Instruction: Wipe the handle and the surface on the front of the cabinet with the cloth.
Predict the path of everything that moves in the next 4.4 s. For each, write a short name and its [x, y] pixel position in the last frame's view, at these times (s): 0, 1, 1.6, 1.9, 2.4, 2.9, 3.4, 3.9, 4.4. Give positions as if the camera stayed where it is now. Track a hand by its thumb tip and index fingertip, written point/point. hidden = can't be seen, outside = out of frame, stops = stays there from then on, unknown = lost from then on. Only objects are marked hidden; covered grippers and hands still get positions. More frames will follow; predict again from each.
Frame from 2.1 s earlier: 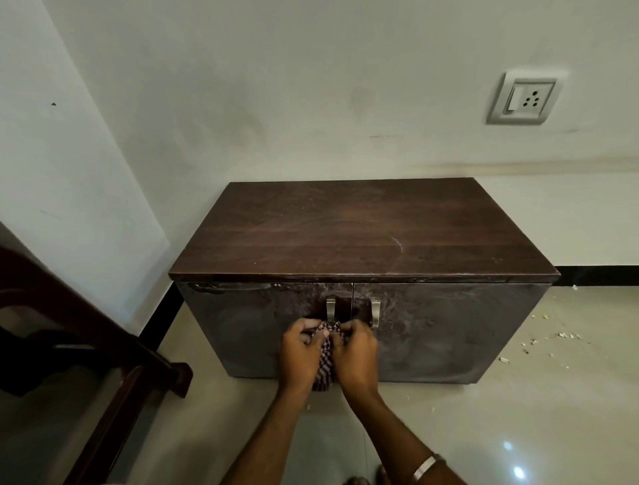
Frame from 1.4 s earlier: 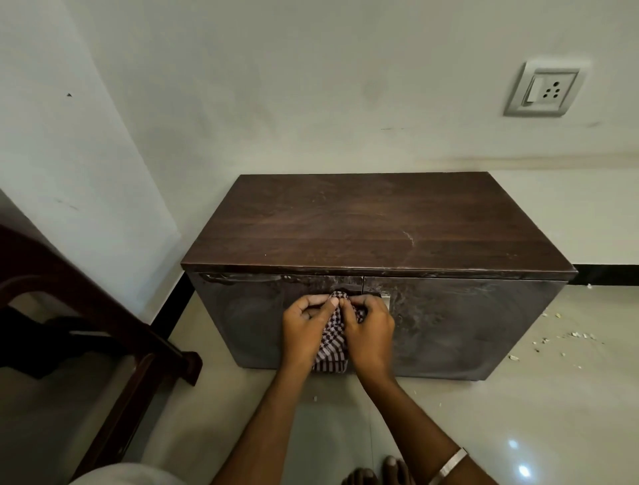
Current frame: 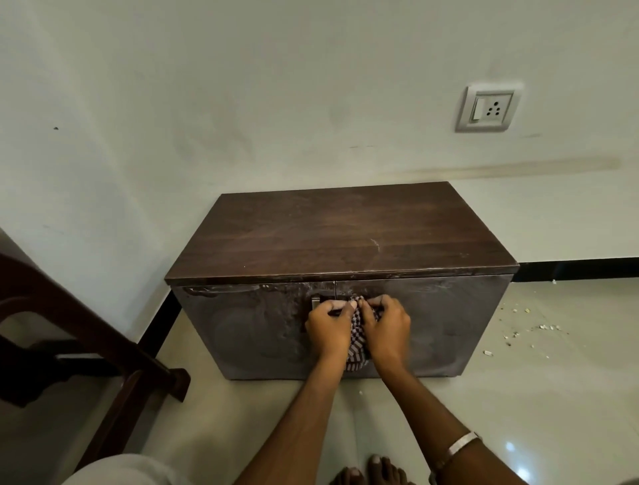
checkered cloth: [357, 333] [357, 339] [358, 344] [357, 345] [357, 351] [356, 351] [358, 340] [358, 329] [356, 347]
left hand: [349, 300]/[348, 303] [349, 310]/[349, 308] [350, 324]/[349, 317] [349, 324]/[349, 318] [348, 327]/[348, 326] [347, 325]/[349, 323] [348, 308]/[349, 306] [347, 298]/[349, 298] [346, 313]/[349, 313]
right hand: [365, 301]/[367, 306] [367, 311]/[364, 308] [370, 325]/[367, 317] [366, 325]/[364, 322] [362, 327]/[362, 328] [365, 327]/[363, 325] [367, 309]/[365, 306] [367, 297]/[366, 295] [365, 313]/[364, 314]

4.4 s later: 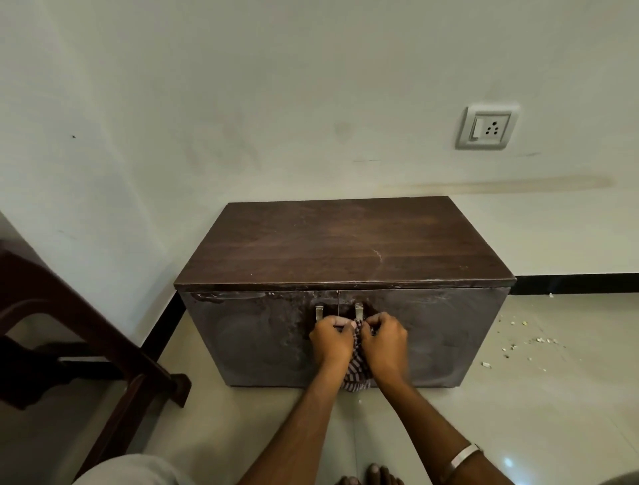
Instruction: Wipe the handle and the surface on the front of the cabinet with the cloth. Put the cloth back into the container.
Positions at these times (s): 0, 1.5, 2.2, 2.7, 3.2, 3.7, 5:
checkered cloth: [357, 355] [342, 250] [334, 247] [240, 256] [61, 231] outside outside
left hand: [348, 321]/[351, 322] [279, 260]/[283, 246] [262, 255]/[263, 242] [222, 265]/[214, 240] [25, 256]/[13, 222] outside outside
right hand: [366, 322]/[365, 323] [334, 256]/[348, 231] [316, 255]/[340, 233] [242, 268]/[238, 239] [47, 253]/[51, 212] outside outside

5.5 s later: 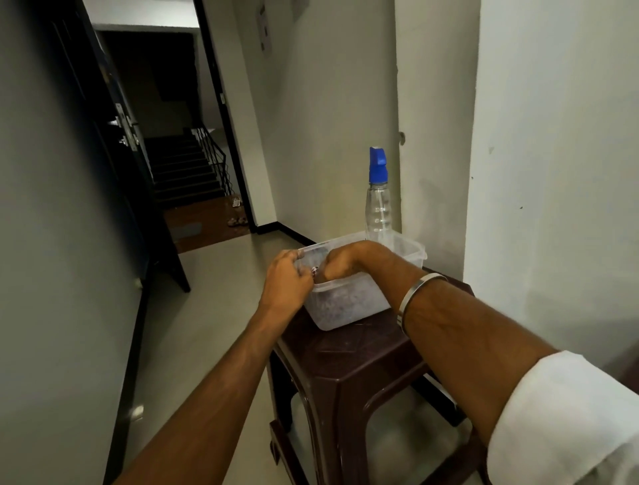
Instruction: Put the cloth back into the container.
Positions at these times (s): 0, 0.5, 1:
checkered cloth: [324, 285] [331, 285] [359, 283]
translucent plastic container: [357, 280] [352, 280] [372, 279]
left hand: [300, 263]/[300, 250] [296, 265]/[299, 262] [326, 264]/[322, 263]
right hand: [313, 283]/[320, 280] [347, 283]/[348, 278] [388, 276]/[381, 271]

